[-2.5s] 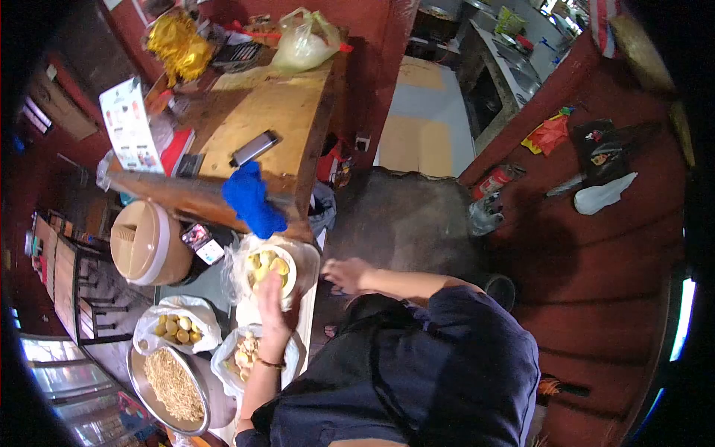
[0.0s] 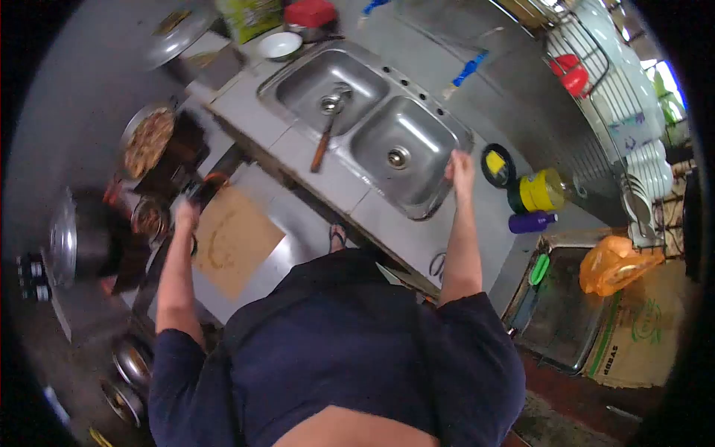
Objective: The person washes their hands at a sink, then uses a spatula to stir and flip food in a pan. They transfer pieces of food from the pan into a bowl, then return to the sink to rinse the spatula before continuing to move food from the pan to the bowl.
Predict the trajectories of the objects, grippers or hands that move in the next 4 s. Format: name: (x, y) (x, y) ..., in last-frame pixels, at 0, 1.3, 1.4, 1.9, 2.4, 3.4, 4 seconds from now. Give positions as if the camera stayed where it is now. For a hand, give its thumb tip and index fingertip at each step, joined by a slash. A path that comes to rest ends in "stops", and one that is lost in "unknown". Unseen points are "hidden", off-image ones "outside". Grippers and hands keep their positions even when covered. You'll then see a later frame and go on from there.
metal tongs: hidden (244, 62) (244, 62) (244, 62) (244, 62) (238, 65) (233, 32)
left hand: (199, 205)/(196, 202) (427, 112)/(422, 112) (427, 114)/(422, 114) (355, 100)/(353, 104) (195, 275)/(194, 277) (249, 338)/(252, 345) (192, 319)/(195, 319)
right hand: (453, 150)/(455, 151) (429, 99)/(424, 101) (440, 104)/(436, 103) (467, 71)/(475, 72) (421, 145)/(420, 147) (239, 71)/(245, 65) (234, 55)/(245, 51)

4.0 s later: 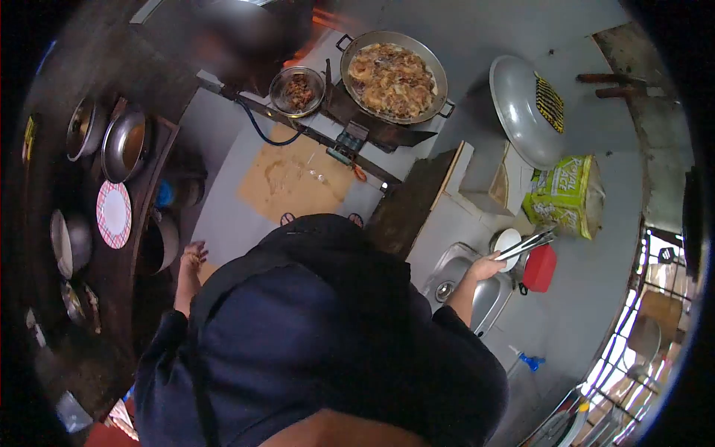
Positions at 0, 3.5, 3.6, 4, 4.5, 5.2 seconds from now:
metal tongs: (525, 246) (369, 84) (368, 82) (368, 86) (368, 81) (294, 85)
right hand: (498, 247)/(501, 255) (376, 93)/(372, 100) (375, 94)/(370, 100) (375, 99)/(369, 104) (373, 93)/(372, 99) (298, 95)/(304, 101)

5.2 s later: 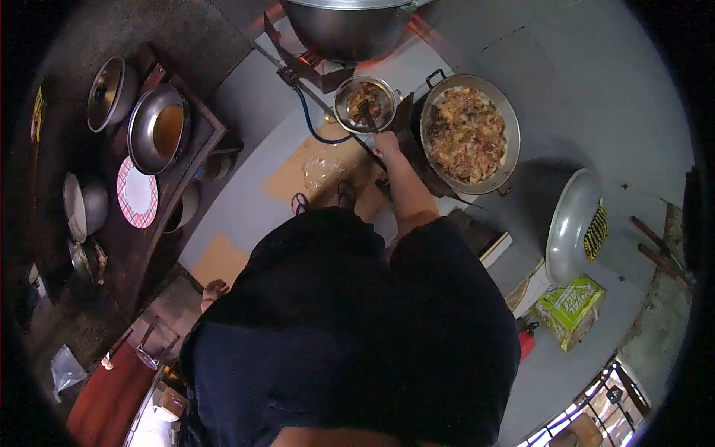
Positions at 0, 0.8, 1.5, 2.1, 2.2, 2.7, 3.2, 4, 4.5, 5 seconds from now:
metal tongs: (370, 121) (467, 181) (450, 169) (453, 166) (453, 167) (420, 126) (369, 121) (458, 136) (463, 138) (444, 111)
large fried chicken piece: hidden hidden hidden (439, 135) (439, 136) (404, 83) (350, 107) (344, 99) stops
left hand: (221, 281)/(222, 276) (228, 231)/(229, 230) (230, 260)/(230, 258) (225, 242)/(226, 241) (224, 244)/(225, 241) (227, 253)/(229, 251) (227, 287)/(229, 286) (225, 252)/(228, 250) (233, 255)/(235, 253) (231, 254)/(234, 252)
right hand: (371, 132)/(374, 138) (467, 195)/(472, 189) (462, 183)/(464, 180) (458, 186)/(458, 195) (458, 187)/(458, 193) (429, 148)/(437, 146) (371, 125)/(378, 134) (462, 146)/(466, 144) (470, 155)/(473, 156) (450, 137)/(458, 135)

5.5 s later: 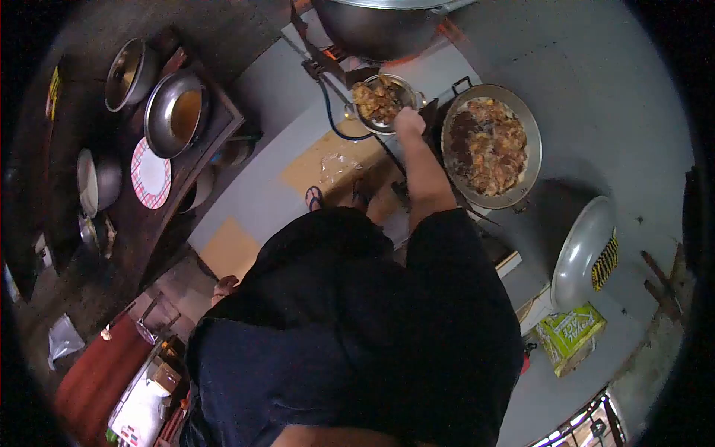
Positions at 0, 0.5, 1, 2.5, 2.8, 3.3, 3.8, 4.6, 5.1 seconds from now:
metal tongs: (397, 105) (477, 157) (486, 161) (465, 136) (419, 116) (439, 104) (479, 200) (486, 192) (484, 191)
fried chicken piece: hidden hidden hidden (464, 83) (414, 81) hidden hidden hidden hidden
left hand: (234, 273)/(236, 273) (233, 233)/(236, 233) (236, 223)/(238, 221) (233, 236)/(237, 235) (231, 251)/(233, 254) (229, 243)/(232, 248) (241, 217)/(243, 214) (244, 232)/(245, 231) (243, 236)/(245, 234)
right hand: (403, 113)/(405, 114) (473, 172)/(482, 171) (483, 178)/(486, 180) (467, 153)/(459, 157) (421, 124)/(416, 130) (440, 126)/(445, 134) (486, 217)/(489, 217) (490, 210)/(493, 210) (489, 206)/(484, 212)

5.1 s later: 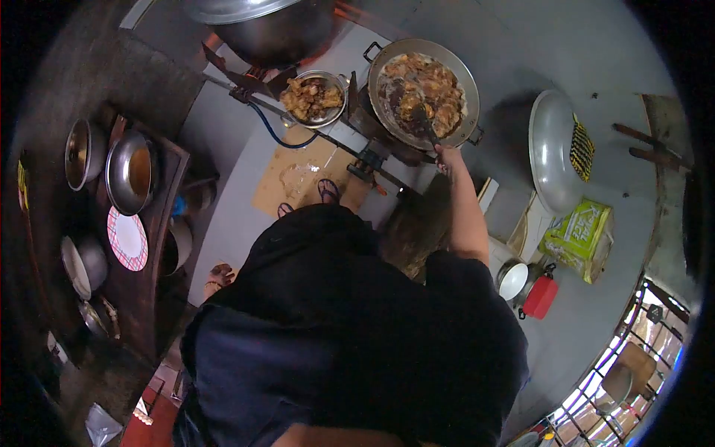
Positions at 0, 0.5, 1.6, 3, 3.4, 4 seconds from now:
metal tongs: (428, 131) (420, 113) (325, 96) (487, 267) (479, 268) (479, 268)
metal ladle with wooden handle: hidden hidden hidden (449, 341) (449, 341) (430, 350)
left hand: (226, 264)/(228, 263) (229, 264)/(230, 260) (232, 304)/(237, 302) (284, 246)/(283, 237) (317, 218)/(316, 216) (273, 227)/(271, 223)
right hand: (437, 142)/(435, 149) (430, 128)/(424, 132) (327, 101)/(335, 104) (470, 274)/(472, 281) (442, 327)/(443, 330) (409, 345)/(402, 345)

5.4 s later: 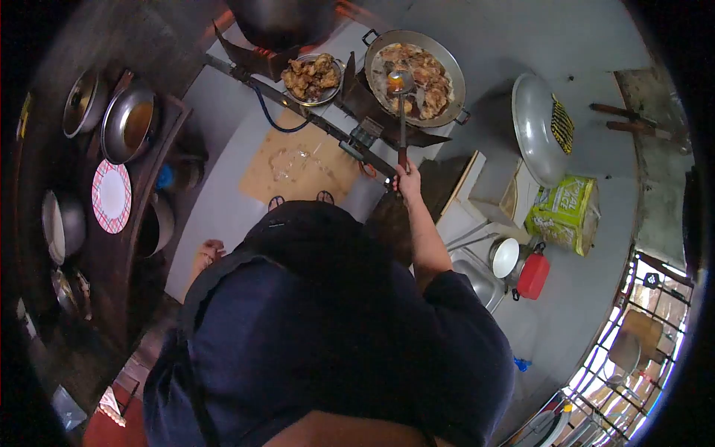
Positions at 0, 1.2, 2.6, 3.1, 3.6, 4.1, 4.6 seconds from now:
metal ladle with wooden handle: (402, 121) (382, 112) (341, 115) (357, 100) (409, 114) (399, 123) (397, 127)
left hand: (215, 240)/(217, 238) (220, 247)/(223, 245) (216, 272)/(219, 271) (213, 265)/(215, 262) (212, 251)/(214, 254) (212, 254)/(215, 255) (214, 259)/(217, 258)
right hand: (398, 164)/(405, 155) (399, 150)/(398, 140) (350, 140)/(356, 128) (371, 155)/(378, 134) (406, 157)/(417, 145) (403, 150)/(404, 145) (405, 147)/(404, 141)

